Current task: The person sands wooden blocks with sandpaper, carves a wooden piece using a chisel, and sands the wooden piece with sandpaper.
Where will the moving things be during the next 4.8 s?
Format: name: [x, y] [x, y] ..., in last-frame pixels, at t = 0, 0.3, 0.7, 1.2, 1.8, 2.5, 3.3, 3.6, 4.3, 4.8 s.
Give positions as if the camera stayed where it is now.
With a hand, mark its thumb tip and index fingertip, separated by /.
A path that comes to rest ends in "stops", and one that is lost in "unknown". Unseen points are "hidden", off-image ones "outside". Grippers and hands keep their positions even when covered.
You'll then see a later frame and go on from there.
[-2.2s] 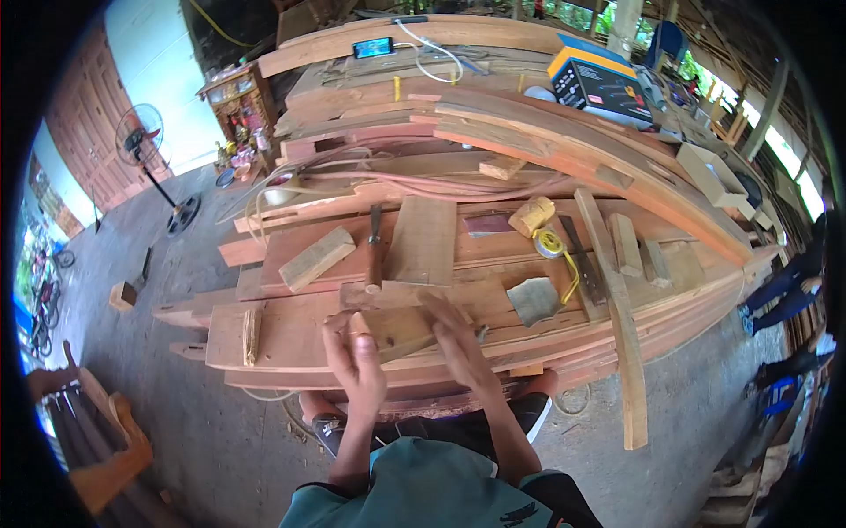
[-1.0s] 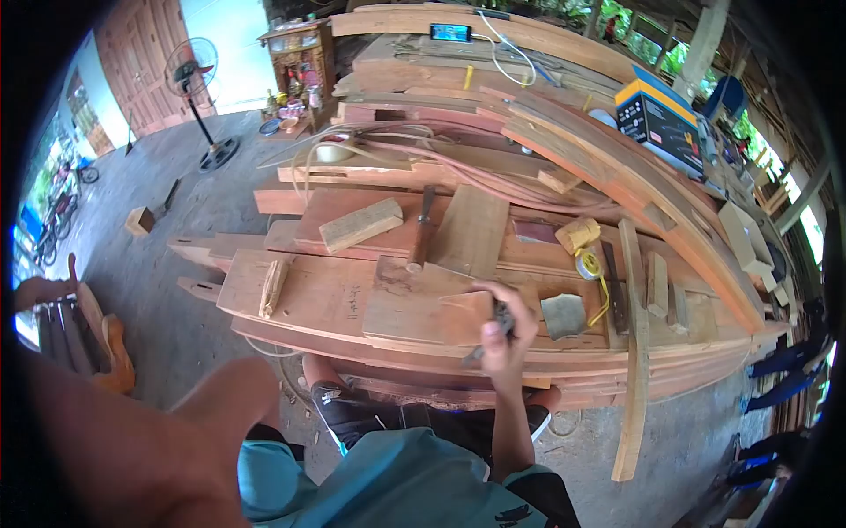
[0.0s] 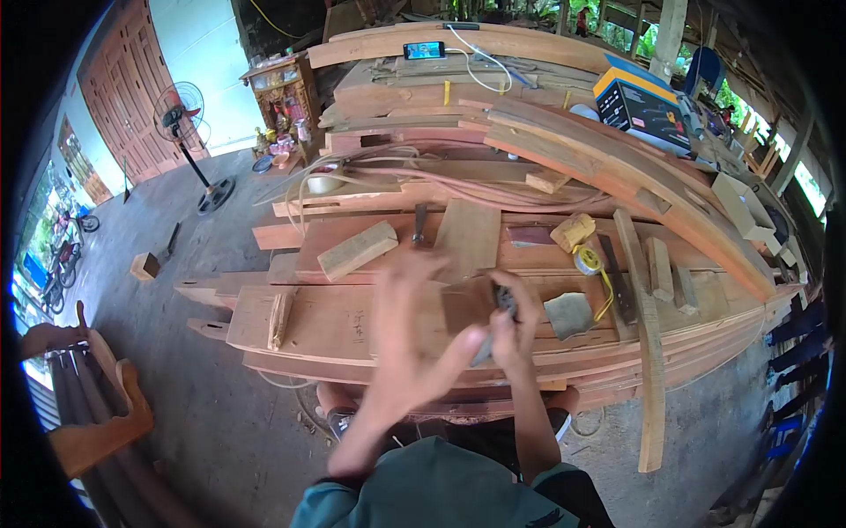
long square wooden block: [469, 305] [427, 325] [430, 331] [433, 330] [445, 324] [458, 335] [440, 316] [424, 318] [444, 337] [470, 339]
crumpled grey sandpaper: [500, 314] [499, 298] [421, 309] [447, 307] [479, 323] [512, 351] [476, 320] [451, 349] [470, 352] [480, 330]
left hand: [430, 316]/[383, 275] [437, 325]/[419, 304] [409, 323]/[413, 306] [442, 329]/[434, 310] [437, 330]/[427, 309] [472, 346]/[438, 312] [425, 317]/[421, 309] [414, 320]/[412, 313] [417, 336]/[411, 329] [440, 351]/[431, 336]
right hand: [491, 306]/[486, 273] [534, 252]/[517, 236] [435, 319]/[423, 294] [460, 340]/[440, 308] [494, 332]/[484, 306] [494, 331]/[505, 304] [482, 307]/[485, 274] [452, 320]/[452, 291] [476, 332]/[465, 313] [489, 319]/[471, 310]

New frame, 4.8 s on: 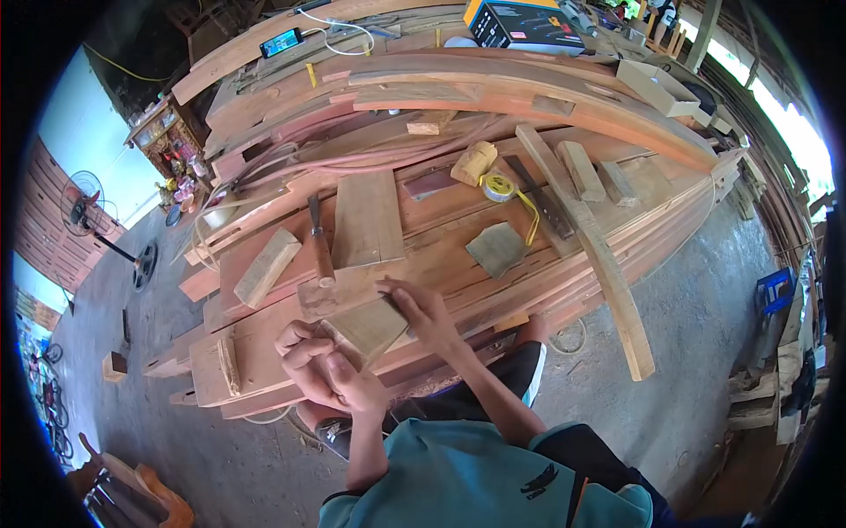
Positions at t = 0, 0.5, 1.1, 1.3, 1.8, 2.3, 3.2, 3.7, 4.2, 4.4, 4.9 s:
long square wooden block: [362, 331] [354, 327] [352, 317] [353, 314] [349, 305] [370, 278] [341, 335] [326, 333] [323, 331] [329, 332] [325, 323]
crumpled grey sandpaper: [395, 306] [388, 307] [390, 303] [389, 327] [387, 299] [402, 312] [403, 344] [341, 333] [340, 319] [372, 306] [407, 308]
left hand: [333, 358]/[323, 343] [315, 342]/[305, 330] [318, 326]/[310, 315] [333, 321]/[327, 305] outside outside [328, 338]/[310, 312] [327, 337]/[300, 303] [343, 337]/[289, 305] [339, 350]/[291, 305] [255, 311]/[244, 313]
right hand: [398, 292]/[379, 288] [392, 295]/[375, 285] [391, 288]/[371, 281] [355, 335]/[334, 273] [358, 319]/[351, 263] [386, 270]/[381, 241] [398, 301]/[380, 285] [336, 324]/[312, 292] [349, 304]/[314, 288] [376, 287]/[357, 278] [405, 288]/[405, 296]

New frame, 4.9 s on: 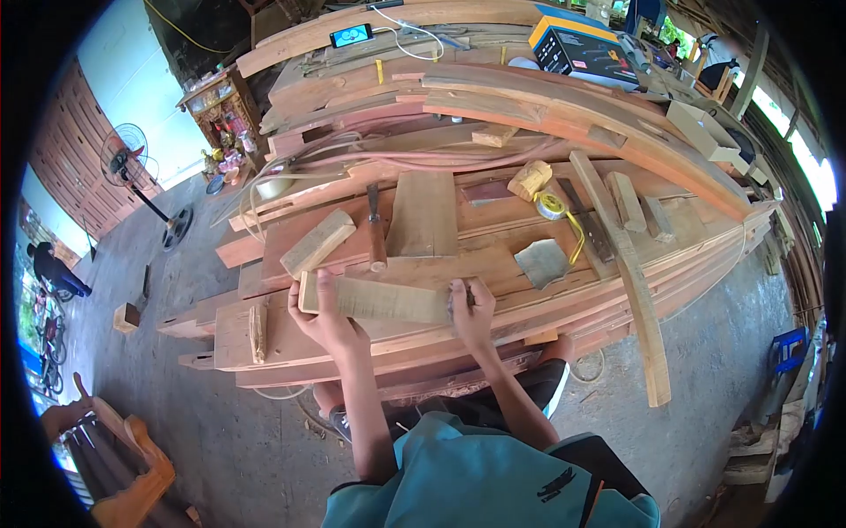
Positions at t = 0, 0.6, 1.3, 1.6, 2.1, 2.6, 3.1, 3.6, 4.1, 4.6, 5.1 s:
long square wooden block: [378, 301] [387, 298] [386, 295] [398, 299] [392, 303] [390, 304] [385, 307] [386, 310] [394, 311] [353, 309] [368, 306]
crumpled grey sandpaper: [456, 302] [361, 281] [430, 292] [387, 268] [431, 331] [389, 272] [428, 298] [434, 293] [454, 291] [496, 272] [496, 272]
left hand: [314, 276]/[299, 277] [364, 301]/[352, 275] [344, 306]/[332, 282] [384, 311]/[367, 267] [359, 298]/[364, 266] [364, 303]/[368, 276] [358, 312]/[357, 281] [353, 313]/[350, 283] [349, 317]/[341, 269] [291, 307]/[285, 296] [341, 306]/[328, 282]
right hand: [458, 282]/[456, 290] [389, 274]/[359, 257] [430, 273]/[416, 268] [409, 268]/[374, 253] [408, 275]/[372, 251] [399, 267]/[365, 255] [412, 272]/[385, 264] [426, 271]/[406, 269] [463, 269]/[454, 269] [483, 230]/[487, 208] [493, 192]/[492, 188]

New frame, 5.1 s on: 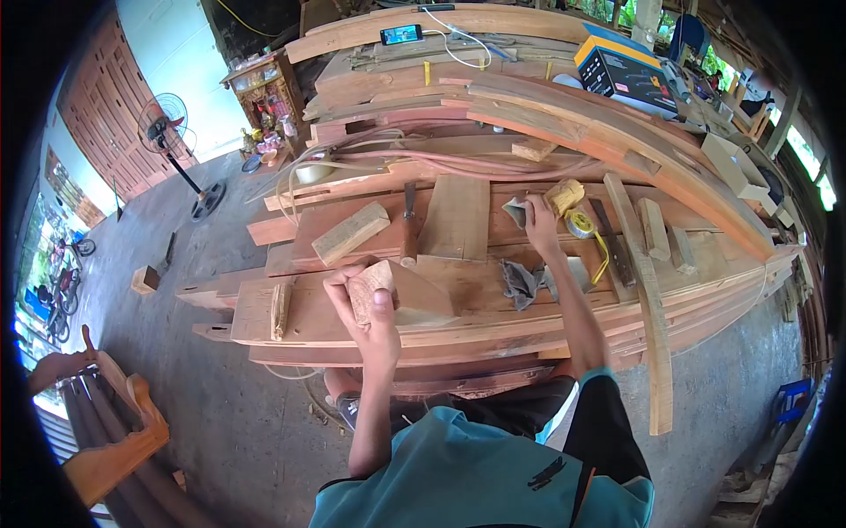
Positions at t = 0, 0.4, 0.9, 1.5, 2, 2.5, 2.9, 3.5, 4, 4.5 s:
long square wooden block: [399, 294] [403, 284] [427, 291] [375, 323] [387, 314] [401, 314] [419, 307] [416, 314] [408, 304] [405, 316]
maroon sandpaper: [517, 211] [429, 281] [435, 280] [380, 338] [439, 313] [423, 306] [446, 299] [431, 333] [452, 293] [426, 323]
left hand: [374, 290]/[363, 267] [402, 273]/[370, 259] [416, 287]/[395, 264] [349, 308]/[347, 294] [370, 325]/[364, 273] [406, 313]/[393, 285] [411, 308]/[401, 283] [420, 313]/[405, 292] [389, 319]/[379, 289] [401, 324]/[387, 297]
right hand: [527, 204]/[527, 201] [438, 280]/[435, 262] [435, 294]/[434, 237] [392, 352]/[371, 288] [444, 299]/[427, 279] [432, 285]/[402, 245] [451, 290]/[428, 250] [445, 312]/[421, 254] [451, 284]/[444, 260] [419, 318]/[403, 262]

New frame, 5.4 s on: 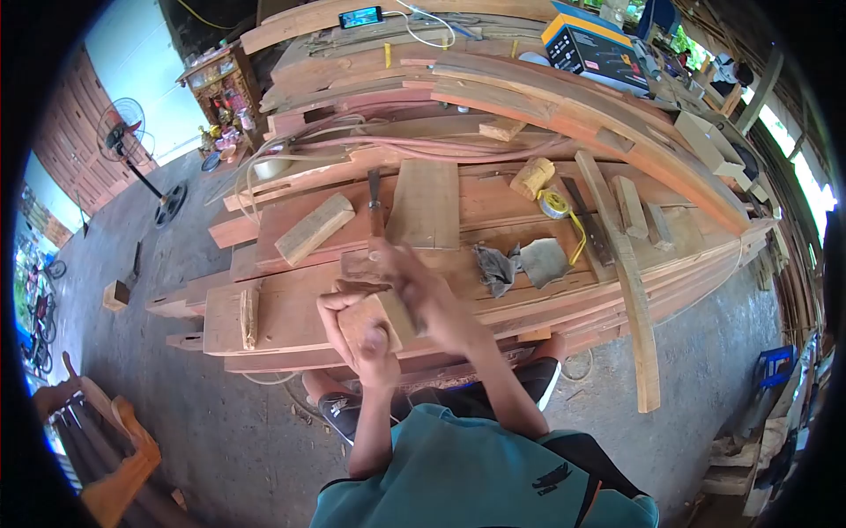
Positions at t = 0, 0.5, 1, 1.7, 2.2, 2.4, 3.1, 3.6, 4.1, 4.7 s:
long square wooden block: [382, 321] [383, 321] [392, 311] [389, 319] [390, 329] [377, 323] [371, 329] [392, 333] [399, 326] [407, 326]
maroon sandpaper: [414, 310] [409, 312] [423, 285] [415, 291] [406, 322] [406, 299] [400, 310] [417, 299] [424, 299] [426, 296]
left hand: [372, 329]/[354, 297] [370, 330]/[354, 299] [374, 322]/[353, 291] [366, 331]/[345, 300] [379, 346]/[359, 308] [357, 338]/[338, 305] [355, 344]/[337, 311] [386, 352]/[362, 316] [377, 346]/[352, 310] [382, 354]/[362, 317]
right hand: [408, 282]/[383, 246] [408, 298]/[391, 246] [419, 279]/[406, 250] [406, 286]/[395, 246] [404, 314]/[376, 267] [405, 294]/[388, 256] [398, 302]/[378, 260] [413, 292]/[394, 251] [414, 298]/[401, 257] [408, 292]/[392, 252]

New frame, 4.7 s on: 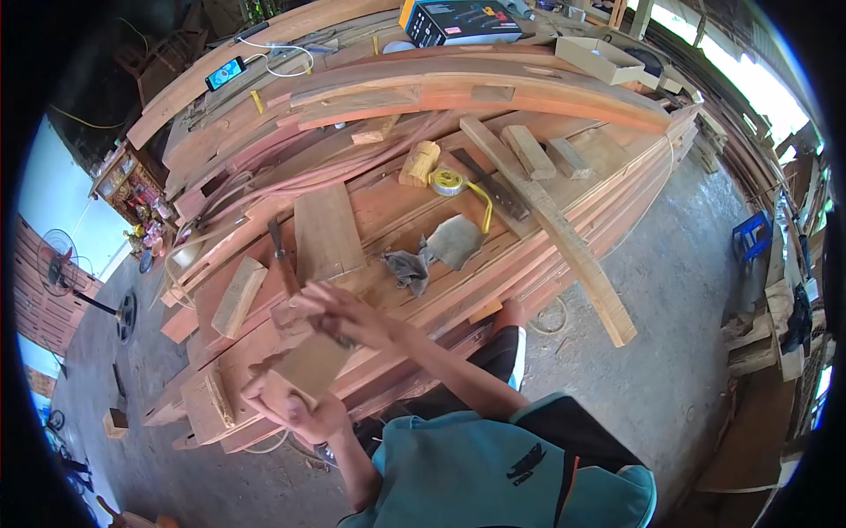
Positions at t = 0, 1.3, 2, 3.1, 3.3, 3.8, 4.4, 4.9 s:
long square wooden block: [307, 368] [313, 341] [319, 335] [325, 341] [305, 367] [301, 362] [280, 362] [288, 369]
maroon sandpaper: [332, 329] [303, 386] [291, 383] [303, 382] [334, 322] [291, 398] [324, 315] [289, 388]
left hand: [287, 402]/[272, 372] [280, 388]/[261, 347] [271, 394]/[266, 358] [309, 378]/[288, 358] [287, 392]/[273, 364] [276, 396]/[264, 367] [256, 384]/[250, 360] [297, 361]/[279, 336]
right hand: [312, 332]/[287, 301] [286, 373]/[252, 318] [293, 362]/[261, 324] [294, 355]/[251, 324] [317, 330]/[299, 310] [276, 386]/[242, 357] [309, 321]/[291, 295] [276, 368]/[232, 326]

